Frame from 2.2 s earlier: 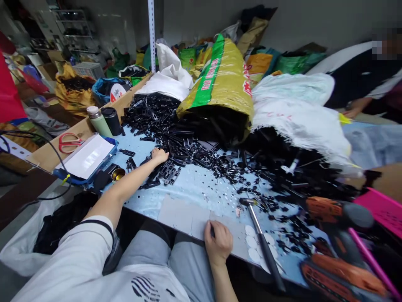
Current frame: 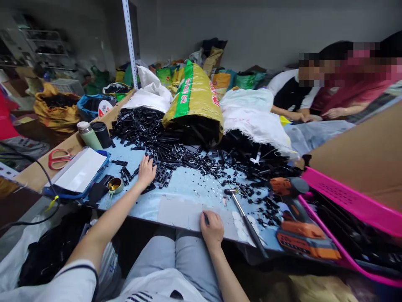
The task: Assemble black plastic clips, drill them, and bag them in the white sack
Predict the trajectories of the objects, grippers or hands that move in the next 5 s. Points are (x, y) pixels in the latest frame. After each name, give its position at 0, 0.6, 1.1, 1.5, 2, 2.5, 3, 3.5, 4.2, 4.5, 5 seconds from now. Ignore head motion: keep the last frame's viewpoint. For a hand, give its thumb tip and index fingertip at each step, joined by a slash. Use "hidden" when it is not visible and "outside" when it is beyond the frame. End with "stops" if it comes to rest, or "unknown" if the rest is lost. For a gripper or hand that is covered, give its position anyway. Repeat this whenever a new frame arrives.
black plastic clip body: hidden hidden (183, 186) (207, 218) (196, 202) (197, 208) (194, 204) (185, 215) (187, 211) stops
short slotted black plastic link: hidden hidden hidden hidden (169, 187) (185, 200) (189, 200) hidden hidden hidden hidden
left hand: (155, 166)/(153, 160) (155, 143)/(156, 143) (176, 185)/(176, 180) (167, 183)/(168, 184) (169, 189)/(168, 185) (189, 201)/(190, 194) (188, 200)/(191, 190) (180, 207)/(184, 196) (183, 207)/(188, 201) (180, 208)/(185, 202) (186, 211)/(188, 204)
right hand: (204, 214)/(202, 213) (203, 211)/(202, 209) (189, 188)/(189, 184) (204, 222)/(210, 210) (197, 208)/(199, 199) (198, 199)/(194, 189) (192, 206)/(192, 191) (213, 196)/(220, 188) (236, 160)/(238, 159) (242, 163)/(240, 165) (224, 197)/(225, 194)

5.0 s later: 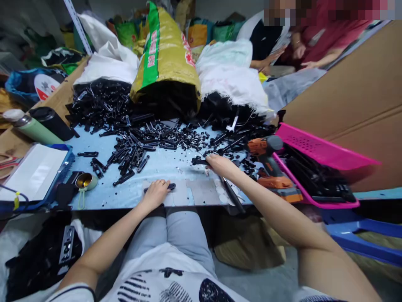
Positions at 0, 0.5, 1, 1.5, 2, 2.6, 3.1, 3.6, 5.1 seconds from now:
black plastic clip body: (170, 186) (170, 189) (171, 189) (171, 188) (166, 187) (168, 187) (168, 187) (158, 189) (181, 193)
short slotted black plastic link: hidden (148, 189) (147, 189) (161, 198) (161, 198) (161, 198) (161, 198) hidden hidden
long black plastic arm: (200, 161) (186, 192) (185, 187) (190, 188) (190, 188) (190, 188) (190, 188) (190, 188) (187, 204)
left hand: (168, 190)/(170, 183) (180, 200)/(176, 184) (181, 199)/(177, 185) (186, 150)/(187, 150) (152, 179)/(155, 178) (153, 186)/(156, 184) (154, 188)/(157, 182) (164, 198)/(160, 201) (177, 196)/(171, 189)
right hand: (204, 168)/(205, 164) (183, 198)/(187, 194) (183, 194)/(187, 190) (198, 150)/(198, 149) (186, 179)/(185, 178) (183, 189)/(179, 186) (181, 192)/(177, 184) (160, 190)/(151, 181) (188, 201)/(199, 196)

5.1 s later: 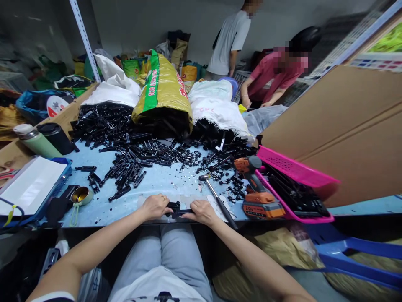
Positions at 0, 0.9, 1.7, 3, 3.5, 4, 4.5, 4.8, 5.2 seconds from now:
black plastic clip body: (176, 208) (190, 249) (163, 171) (155, 174) stops
black plastic clip body: hidden hidden (161, 153) (163, 187) (164, 202) (165, 201) (186, 195) (184, 198) (177, 193)
left hand: (173, 210)/(167, 204) (170, 245)/(189, 223) (164, 170)/(159, 161) (160, 192)/(161, 185) (160, 205)/(161, 197) (163, 204)/(164, 194) (170, 204)/(172, 194) (168, 200)/(171, 191) (162, 200)/(167, 190)
right hand: (183, 216)/(194, 211) (191, 220)/(179, 206) (155, 143)/(154, 139) unknown

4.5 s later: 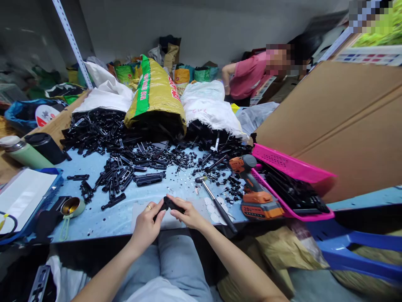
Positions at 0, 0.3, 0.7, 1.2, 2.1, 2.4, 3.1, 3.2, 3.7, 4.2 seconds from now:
black plastic clip body: (171, 204) (169, 207) (166, 200) (163, 195) (163, 206) (162, 205) (160, 199) (160, 199) (160, 199) (154, 205)
short slotted black plastic link: hidden hidden (153, 199) (148, 202) (138, 209) (137, 208) (147, 218) stops
long black plastic arm: hidden hidden hidden hidden (170, 219) (170, 214) (174, 212) (183, 210) stops
left hand: (163, 211)/(165, 200) (161, 207)/(164, 197) (156, 207)/(161, 195) (150, 206)/(157, 199) (162, 209)/(165, 203) (169, 224)/(165, 204) (183, 171)/(180, 169) (182, 169)/(181, 169) (144, 194)/(145, 191) (144, 204)/(146, 200)
right hand: (171, 213)/(166, 196) (169, 213)/(165, 196) (184, 165)/(184, 159) (208, 143)/(206, 148) (175, 221)/(177, 216) (174, 218)/(176, 213) (182, 207)/(183, 204) (189, 190)/(190, 190) (183, 183)/(185, 182) (172, 204)/(173, 206)

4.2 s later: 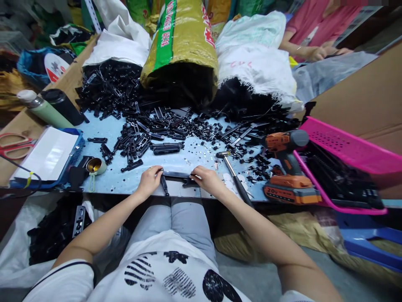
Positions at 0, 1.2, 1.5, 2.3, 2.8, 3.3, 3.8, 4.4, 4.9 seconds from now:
black plastic clip body: (177, 175) (163, 176) (162, 175) (191, 234) (172, 166) (165, 157) stops
black plastic clip body: hidden hidden hidden hidden hidden (179, 114) (191, 158) (187, 178) (188, 171)
short slotted black plastic link: hidden hidden hidden hidden hidden hidden (150, 151) (176, 171) (179, 170)
left hand: (162, 172)/(164, 169) (170, 183)/(167, 185) (170, 185)/(166, 186) (171, 219)/(183, 226) (176, 174)/(175, 164) (146, 123)/(141, 127) (151, 154)/(153, 147) (175, 172)/(176, 176) (179, 173)/(181, 162)
right hand: (191, 175)/(192, 177) (167, 178)/(160, 170) (168, 178)/(161, 172) (206, 233)/(195, 222) (182, 120)/(182, 119) (185, 119)/(186, 114) (201, 161)/(197, 154) (188, 169)/(183, 161) (186, 175)/(184, 160)

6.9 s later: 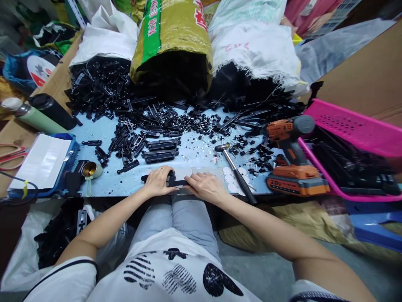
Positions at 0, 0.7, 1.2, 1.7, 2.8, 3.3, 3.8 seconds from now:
black plastic clip body: (171, 177) (172, 178) (172, 178) (170, 177) (181, 176) (183, 193) (178, 208)
short slotted black plastic link: (145, 178) (163, 186) (163, 186) (163, 186) hidden hidden hidden
long black plastic arm: (181, 183) (187, 183) (191, 184) (191, 184) (183, 184) (184, 196) hidden
left hand: (179, 190)/(173, 172) (184, 134)/(187, 131) (194, 140)/(198, 139) (150, 173)/(153, 175) (176, 186)/(177, 172) (175, 187)/(168, 188) (161, 224)/(171, 188)
right hand: (185, 185)/(188, 180) (194, 187)/(197, 181) (212, 140)/(211, 138) (185, 172)/(186, 173) (188, 187)/(183, 172) (193, 201)/(201, 192) (162, 179)/(163, 160)

